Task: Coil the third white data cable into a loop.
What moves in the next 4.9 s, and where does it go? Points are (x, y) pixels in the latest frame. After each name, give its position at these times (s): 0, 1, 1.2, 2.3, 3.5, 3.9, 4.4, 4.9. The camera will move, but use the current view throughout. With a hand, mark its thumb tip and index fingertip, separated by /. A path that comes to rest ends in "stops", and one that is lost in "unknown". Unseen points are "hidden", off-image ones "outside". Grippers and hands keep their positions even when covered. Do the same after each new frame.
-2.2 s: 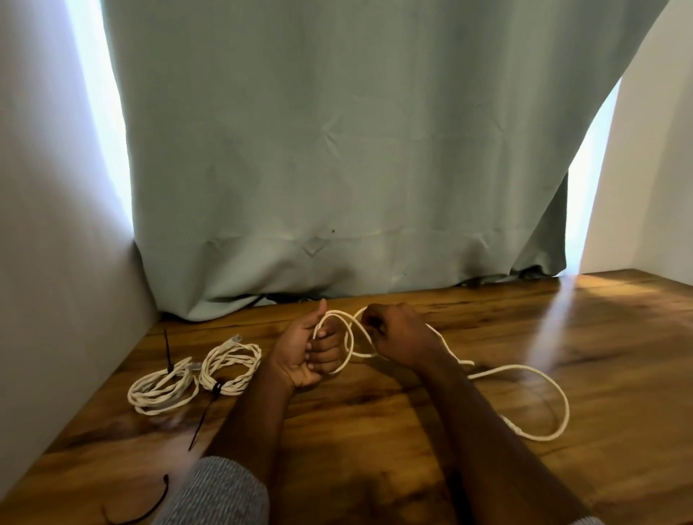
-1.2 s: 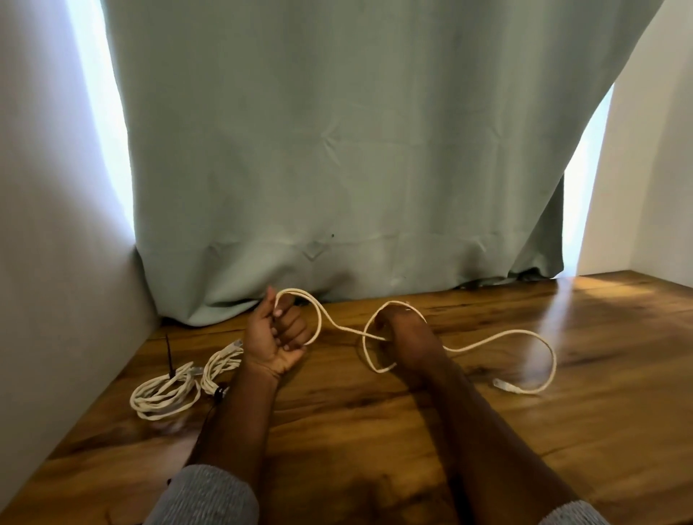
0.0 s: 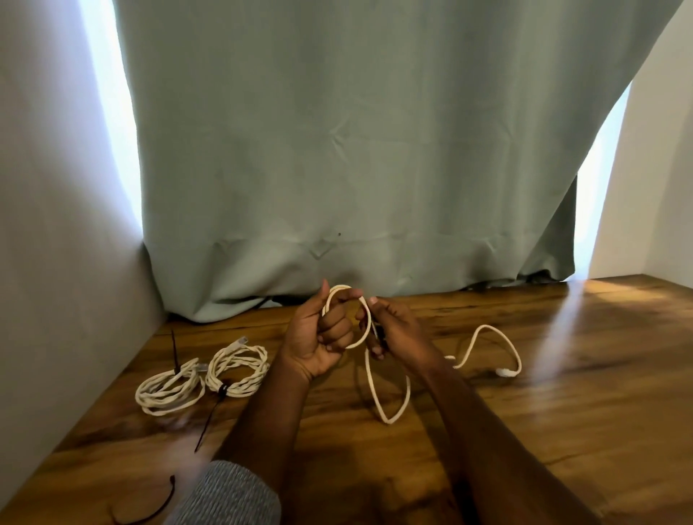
white data cable: (367, 330) (354, 334) (363, 339) (358, 312) (369, 298) (395, 306) (383, 342) (372, 319)
left hand: (332, 285)/(366, 295) (351, 320)/(348, 325) (363, 320)/(360, 356) (309, 287)/(316, 304) (340, 297)/(341, 302) (365, 298)/(362, 317) (360, 298)/(363, 320) (355, 298)/(361, 320)
right hand: (369, 297)/(357, 319) (362, 345)/(352, 328) (373, 345)/(370, 321) (378, 338)/(368, 343) (372, 308)/(377, 287) (407, 285)/(405, 285) (380, 318)/(372, 324) (368, 329)/(387, 329)

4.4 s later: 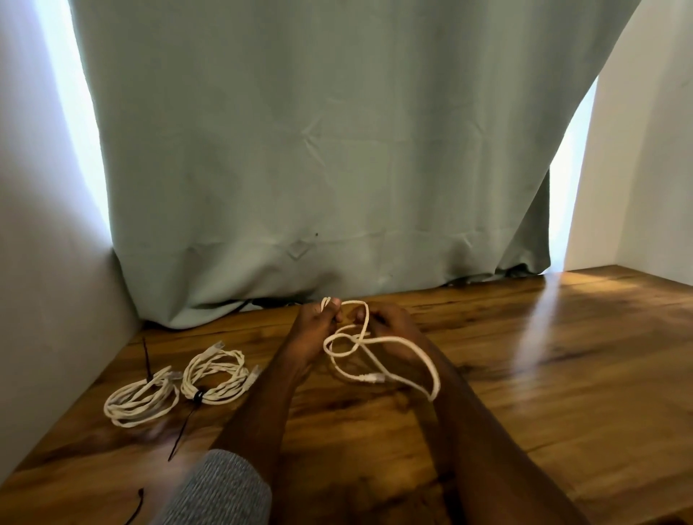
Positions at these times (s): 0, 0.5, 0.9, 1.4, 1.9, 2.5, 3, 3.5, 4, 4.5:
white data cable: (360, 341) (349, 318) (368, 300) (351, 305) (370, 300) (354, 313) (357, 242) (359, 317) (344, 311) (356, 326)
left hand: (337, 297)/(339, 320) (332, 298)/(338, 320) (335, 291)/(340, 312) (305, 284)/(313, 301) (326, 284)/(331, 303) (282, 287)/(289, 296) (253, 222)/(255, 229) (341, 279)/(342, 299) (340, 293)/(349, 311) (346, 289)/(351, 316)
right hand: (355, 317)/(348, 323) (345, 329)/(364, 328) (342, 322)/(335, 312) (361, 336)/(358, 334) (363, 317)/(367, 315) (352, 347)/(343, 332) (438, 311)/(437, 314) (396, 286)/(396, 261) (355, 285)/(354, 285) (359, 291)/(351, 309)

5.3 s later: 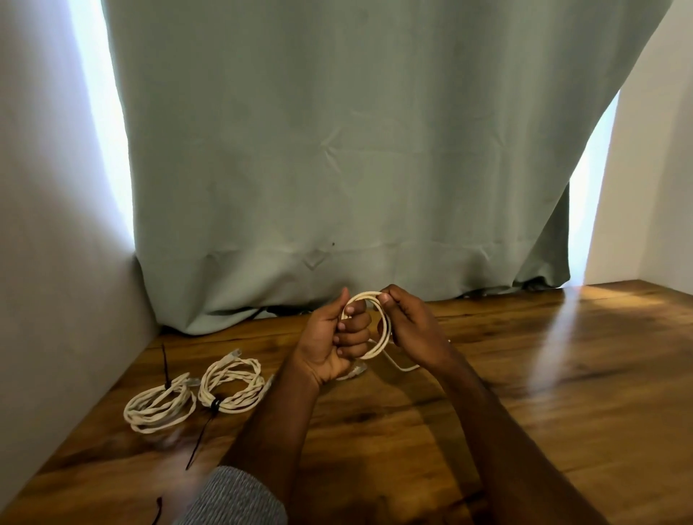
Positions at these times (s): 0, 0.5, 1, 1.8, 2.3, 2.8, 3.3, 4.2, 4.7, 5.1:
white data cable: (370, 325) (358, 289) (358, 286) (367, 311) (385, 349) (382, 345) (369, 326) (373, 329) (356, 314) (343, 320)
left hand: (354, 292)/(356, 313) (329, 259)/(371, 253) (319, 244)/(335, 235) (372, 297)/(377, 283) (381, 316)/(372, 342) (366, 305)/(357, 330) (346, 292)/(348, 316) (356, 298)/(372, 314) (336, 287)/(359, 287) (325, 283)/(330, 291)
right hand: (381, 295)/(375, 311) (386, 297)/(373, 303) (379, 315)/(369, 319) (391, 329)/(392, 326) (388, 323)/(405, 329) (378, 327)/(369, 331) (378, 313)/(369, 325) (390, 317)/(379, 324) (372, 342)/(368, 349) (345, 341)/(352, 372)

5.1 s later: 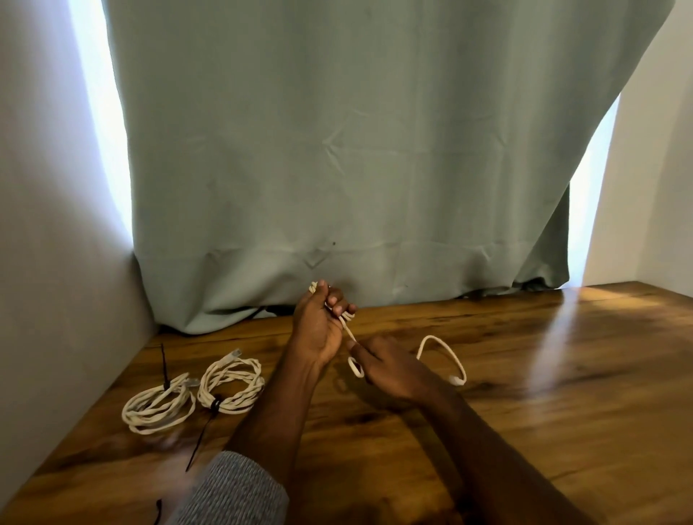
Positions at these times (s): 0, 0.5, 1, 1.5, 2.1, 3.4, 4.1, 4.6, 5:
white data cable: (344, 320) (353, 313) (333, 309) (377, 326) (378, 330) (373, 333) (373, 336) (374, 345) (369, 324)
left hand: (326, 283)/(331, 290) (358, 299)/(358, 315) (327, 294)/(336, 295) (389, 314)/(396, 335) (367, 299)/(372, 327) (354, 300)/(349, 322) (355, 307)/(349, 329) (360, 310)/(356, 331) (353, 295)/(381, 304)
right hand: (346, 341)/(353, 373) (363, 337)/(358, 357) (365, 340)/(365, 351) (407, 283)/(398, 286) (392, 307)/(390, 323) (420, 307)/(416, 326) (379, 320)/(373, 333) (382, 313)/(373, 329) (386, 304)/(371, 313)

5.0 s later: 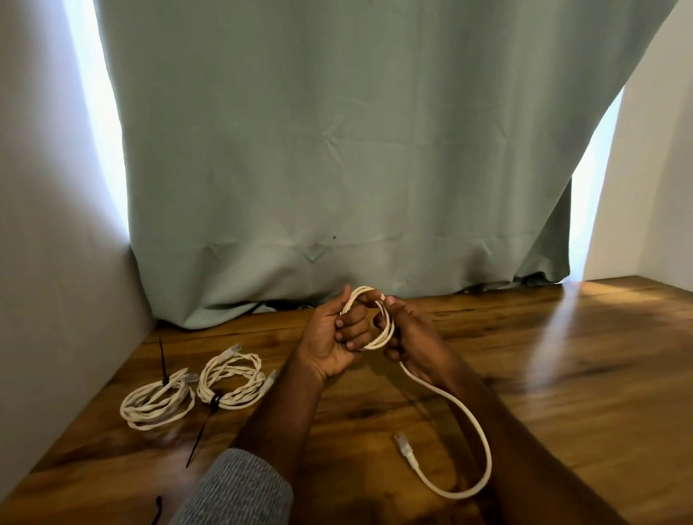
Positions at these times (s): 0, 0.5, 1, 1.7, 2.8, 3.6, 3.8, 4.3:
white data cable: (370, 318) (365, 314) (349, 325) (373, 334) (374, 338) (379, 347) (371, 335) (349, 304)
left hand: (354, 289)/(383, 298) (352, 286)/(375, 287) (351, 295)/(356, 293) (374, 304)/(386, 329) (362, 304)/(370, 329) (371, 310)/(368, 337) (361, 303)/(362, 322) (341, 287)/(347, 285)
right hand: (387, 298)/(372, 308) (380, 308)/(364, 312) (371, 351)/(365, 350) (383, 316)/(380, 314) (379, 297)/(383, 331) (401, 289)/(403, 314) (396, 294)/(397, 318) (367, 333)/(366, 321)

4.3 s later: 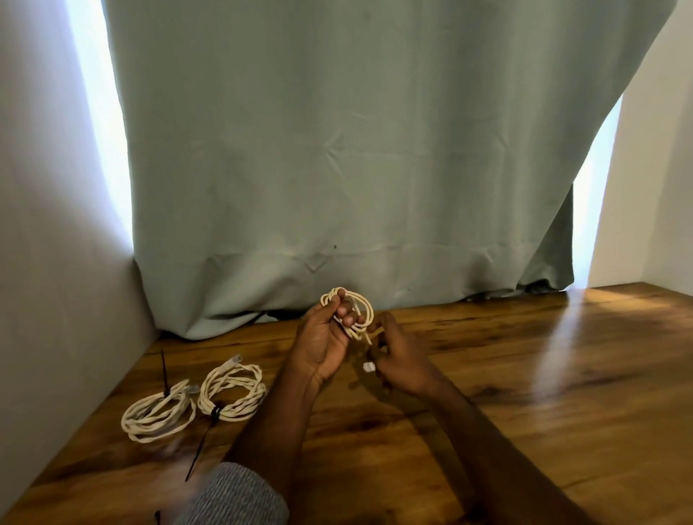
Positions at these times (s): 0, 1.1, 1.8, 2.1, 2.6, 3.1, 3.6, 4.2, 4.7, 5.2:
white data cable: (350, 314) (368, 349) (375, 353) (373, 351) (371, 365) (380, 356) (372, 341) (359, 336) (366, 362) (344, 351)
left hand: (342, 297)/(348, 296) (347, 300)/(378, 336) (376, 340)/(380, 341) (370, 328)/(373, 340) (369, 323)/(380, 349) (363, 316)/(379, 333) (346, 318)/(368, 335) (349, 318)/(361, 319) (352, 313)/(374, 352) (333, 325)/(348, 338)
right hand: (368, 344)/(366, 331) (359, 348)/(357, 329) (375, 317)/(381, 327) (381, 313)/(381, 325) (384, 305)/(380, 341) (386, 310)/(374, 334) (396, 304)/(370, 332) (370, 306)/(359, 325) (364, 318)/(364, 351) (356, 312)/(345, 341)

